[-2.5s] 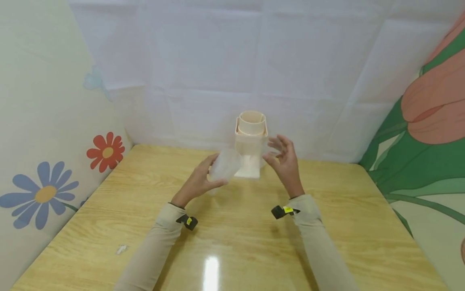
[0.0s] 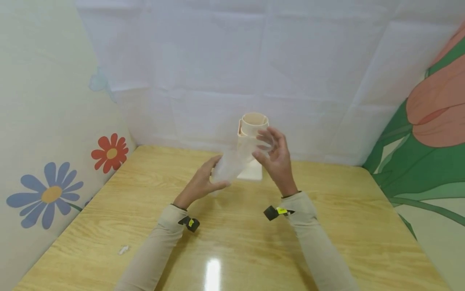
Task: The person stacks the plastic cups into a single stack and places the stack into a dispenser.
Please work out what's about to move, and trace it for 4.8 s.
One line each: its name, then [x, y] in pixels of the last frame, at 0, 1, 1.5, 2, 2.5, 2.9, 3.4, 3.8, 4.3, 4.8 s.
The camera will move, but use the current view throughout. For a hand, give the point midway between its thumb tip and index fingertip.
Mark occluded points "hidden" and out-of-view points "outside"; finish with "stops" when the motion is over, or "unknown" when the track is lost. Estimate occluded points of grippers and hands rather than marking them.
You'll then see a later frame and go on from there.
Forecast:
single clear plastic cup: [254, 145] [245, 148] [243, 149] [241, 152] [239, 156] [236, 159] [233, 162] [232, 164] hidden hidden
right hand: [264, 140] [253, 144] [249, 148] [247, 151] [245, 154] [243, 158] [242, 161] [242, 163] [237, 169] [236, 169]

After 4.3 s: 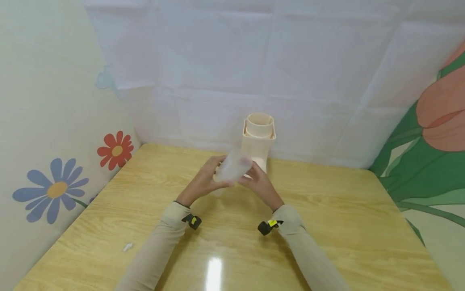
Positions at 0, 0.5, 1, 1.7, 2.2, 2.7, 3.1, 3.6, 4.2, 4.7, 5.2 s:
stack of translucent plastic cups: [231, 169] [232, 170] [233, 170] [237, 172] [240, 170] [245, 167] [247, 164] [251, 161] [255, 153] [258, 146] [262, 139]
left hand: [232, 171] [232, 169] [233, 168] [238, 167] [241, 166] [245, 162] [246, 160] [250, 156] [255, 148] [259, 140] [262, 130]
right hand: [242, 169] [240, 169] [241, 168] [245, 168] [249, 167] [253, 163] [255, 160] [259, 156] [263, 148] [267, 140] [272, 131]

